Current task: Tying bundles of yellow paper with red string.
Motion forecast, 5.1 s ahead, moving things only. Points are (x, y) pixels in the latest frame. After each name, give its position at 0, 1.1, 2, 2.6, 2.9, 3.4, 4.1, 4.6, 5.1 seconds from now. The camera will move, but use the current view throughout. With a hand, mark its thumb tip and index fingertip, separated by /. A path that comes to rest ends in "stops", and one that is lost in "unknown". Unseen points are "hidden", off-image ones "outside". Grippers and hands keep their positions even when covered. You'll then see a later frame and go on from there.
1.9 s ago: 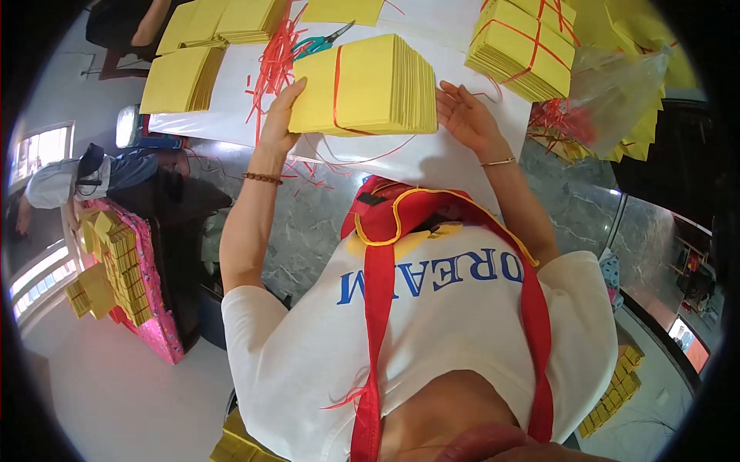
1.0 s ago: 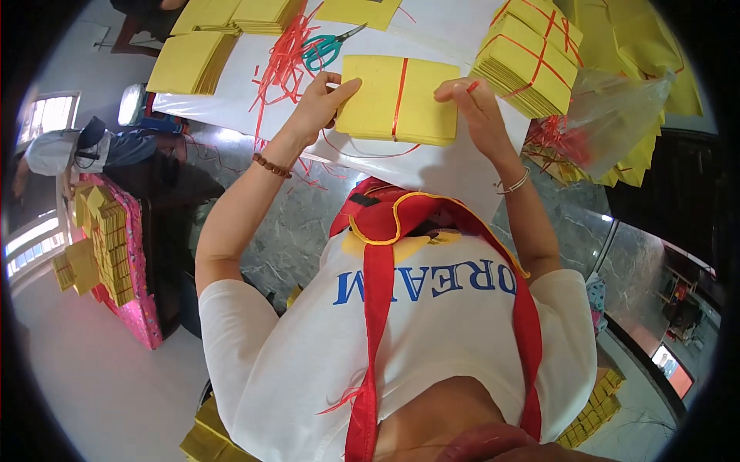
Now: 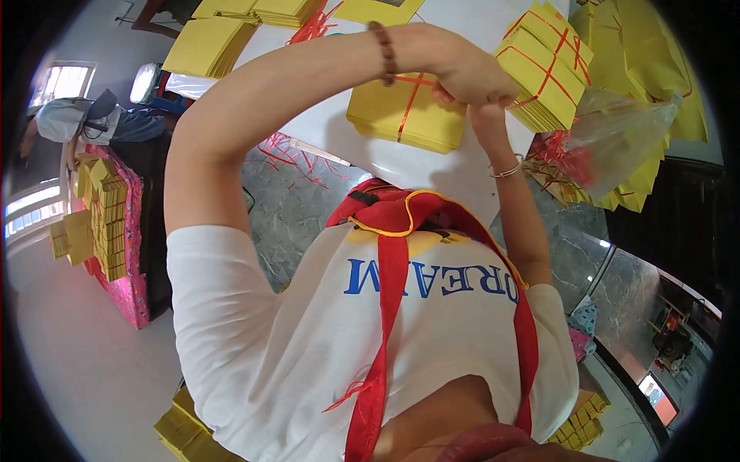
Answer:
red tying string: (432, 84) (443, 85) (447, 93) (458, 93) (455, 100) (456, 101) (466, 104) (452, 99) (447, 109)
left hand: (477, 89)/(501, 95) (453, 73)/(446, 69) (465, 85)/(469, 94) (471, 85)/(467, 85) (443, 75)/(442, 72) (435, 80)/(439, 76) (473, 95)/(480, 92) (452, 88)/(457, 86) (448, 95)/(448, 90)
right hand: (464, 89)/(464, 87) (464, 88)/(454, 91) (465, 101)/(467, 97) (467, 105)/(479, 112) (468, 115)/(473, 125) (473, 114)/(467, 127) (456, 104)/(453, 98) (458, 101)/(456, 99) (458, 103)/(460, 100)

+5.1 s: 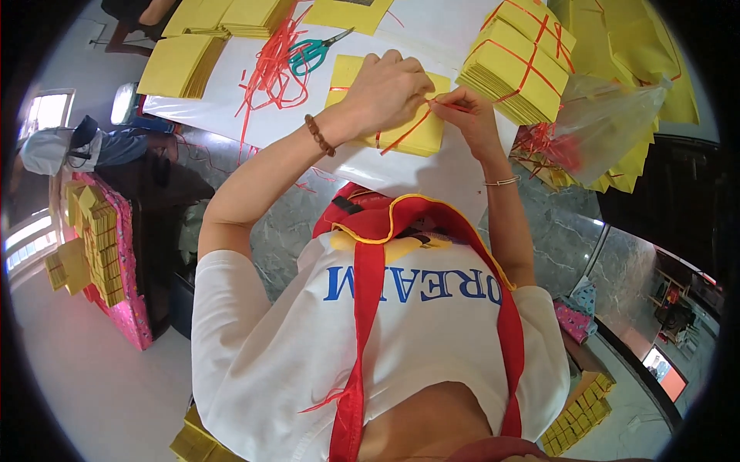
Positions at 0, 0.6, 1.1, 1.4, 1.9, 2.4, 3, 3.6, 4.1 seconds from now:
tied yellow paper bundle: (397, 121) (397, 121) (397, 121) (397, 121) (397, 121) (397, 121) (379, 111) (386, 112) (386, 105)
red tying string: (425, 112) (437, 98) (441, 96) (440, 96) (437, 101) (419, 98) (421, 102) (422, 118) (427, 85)
left hand: (426, 98)/(425, 92) (429, 90)/(428, 88) (433, 86)/(442, 79) (436, 88)/(441, 86) (427, 85)/(424, 83) (339, 57)/(344, 44) (325, 87)/(338, 74) (322, 82)/(345, 73) (316, 79)/(334, 66)
right hand: (436, 105)/(439, 102) (440, 95)/(445, 91) (441, 96)/(447, 94) (441, 97)/(448, 95) (444, 115)/(448, 113) (448, 111)/(444, 105) (432, 135)/(446, 105) (429, 143)/(446, 133) (466, 107)/(447, 92)

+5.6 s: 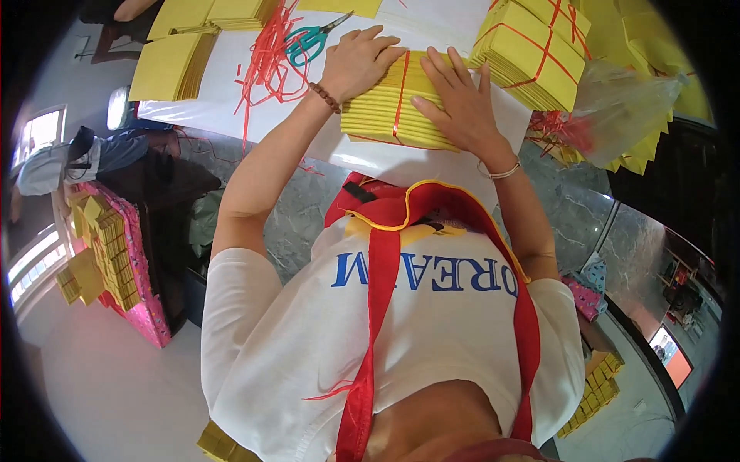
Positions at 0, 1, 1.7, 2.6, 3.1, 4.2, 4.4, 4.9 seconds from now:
tied yellow paper bundle: (405, 98) (411, 93) (441, 104) (467, 123) (421, 98) (419, 87) (418, 81) (415, 83)
red tying string: (416, 144) (422, 131) (430, 132) (436, 136) (422, 132) (426, 135) (429, 132) (437, 126)
left hand: (400, 54)/(395, 38) (365, 32)/(358, 17) (410, 122)/(457, 94) (406, 108)/(435, 69) (349, 56)/(367, 42) (416, 36)/(398, 19) (406, 28)/(384, 6) (341, 53)/(366, 44)
right hand: (418, 100)/(427, 60) (481, 84)/(482, 66) (459, 113)/(452, 107) (479, 106)/(468, 104) (483, 75)/(456, 62) (422, 97)/(435, 54) (431, 89)/(440, 53) (488, 95)/(465, 76)

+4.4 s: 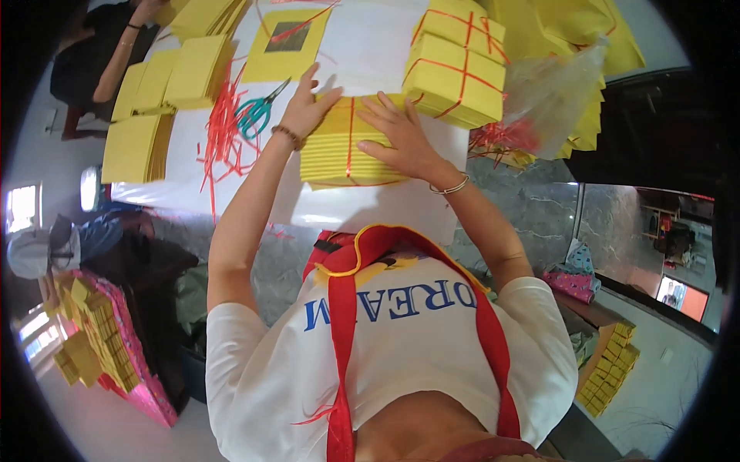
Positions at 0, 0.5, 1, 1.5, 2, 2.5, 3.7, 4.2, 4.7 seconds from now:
tied yellow paper bundle: (350, 141) (349, 142) (351, 189) (350, 209) (359, 188) (368, 200) (368, 200) (368, 200) (351, 190)
red tying string: (375, 181) (381, 173) (386, 165) (381, 182) (396, 164) (390, 165) (405, 171) (399, 170) (386, 174)
left hand: (336, 89)/(316, 70) (285, 124)/(306, 110) (270, 165)/(276, 138) (352, 207)/(330, 166) (281, 146)/(306, 137) (303, 130)/(310, 119) (385, 168)/(391, 161) (308, 116)/(321, 113) (312, 137)/(330, 137)
right hand: (369, 141)/(370, 106) (421, 132)/(398, 119) (429, 156)/(403, 141) (417, 180)/(399, 141) (431, 186)/(417, 176) (424, 195)/(421, 169) (443, 164)/(430, 178) (430, 177)/(421, 154) (381, 227)/(382, 213)

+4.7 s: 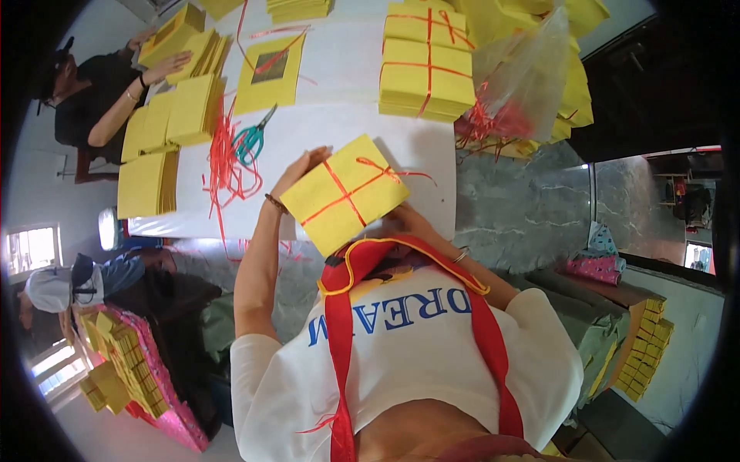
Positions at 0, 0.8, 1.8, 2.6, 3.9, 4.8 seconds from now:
tied yellow paper bundle: (345, 194) (336, 79) (442, 2) (454, 12) stops
red tying string: (379, 176) (333, 29) outside outside stops
loose yellow paper stack: (298, 8) (298, 8) (298, 8) (298, 8) outside outside
left hand: (305, 151)/(324, 150) (286, 125)/(294, 105) outside (323, 69)/(330, 72) outside/(296, 6) outside/(287, 8)
right hand: (381, 228)/(382, 215) (404, 88)/(386, 76) (427, 33)/(446, 39) (347, 153)/(341, 148) (354, 146)/(357, 133) (356, 140)/(357, 131)

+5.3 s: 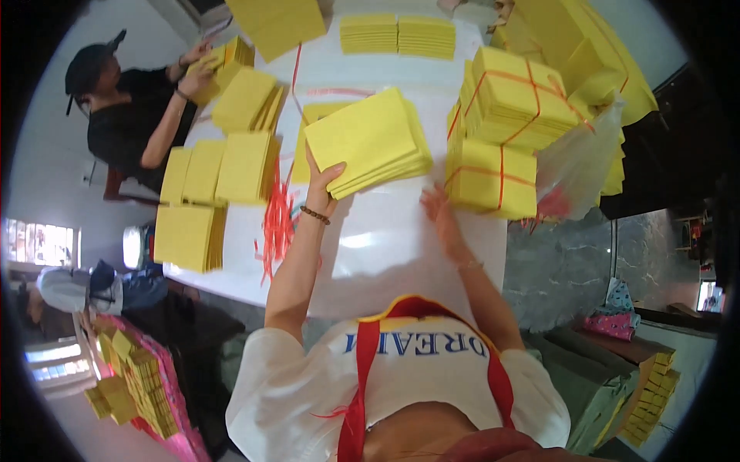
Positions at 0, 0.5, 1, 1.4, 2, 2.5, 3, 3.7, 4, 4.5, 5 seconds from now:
loose yellow paper stack: (368, 141) (397, 249) (402, 248) (404, 242) (406, 238) (387, 245) (399, 244) (402, 243) (403, 245) (403, 240) (403, 252)
left hand: (340, 164)/(310, 135) (384, 278)/(334, 221) (381, 275)/(352, 218) (382, 275)/(370, 226) (366, 265)/(339, 213) (387, 272)/(344, 218) (396, 285)/(367, 221) (399, 290)/(358, 225) (397, 286)/(362, 220) (393, 277)/(373, 226) (392, 276)/(364, 193)
right hand: (448, 199)/(432, 186) (420, 275)/(435, 211) (421, 276)/(449, 215) (423, 279)/(441, 222) (427, 257)/(428, 230) (441, 260)/(444, 203) (407, 282)/(419, 219) (410, 272)/(421, 212) (407, 271)/(418, 221) stops

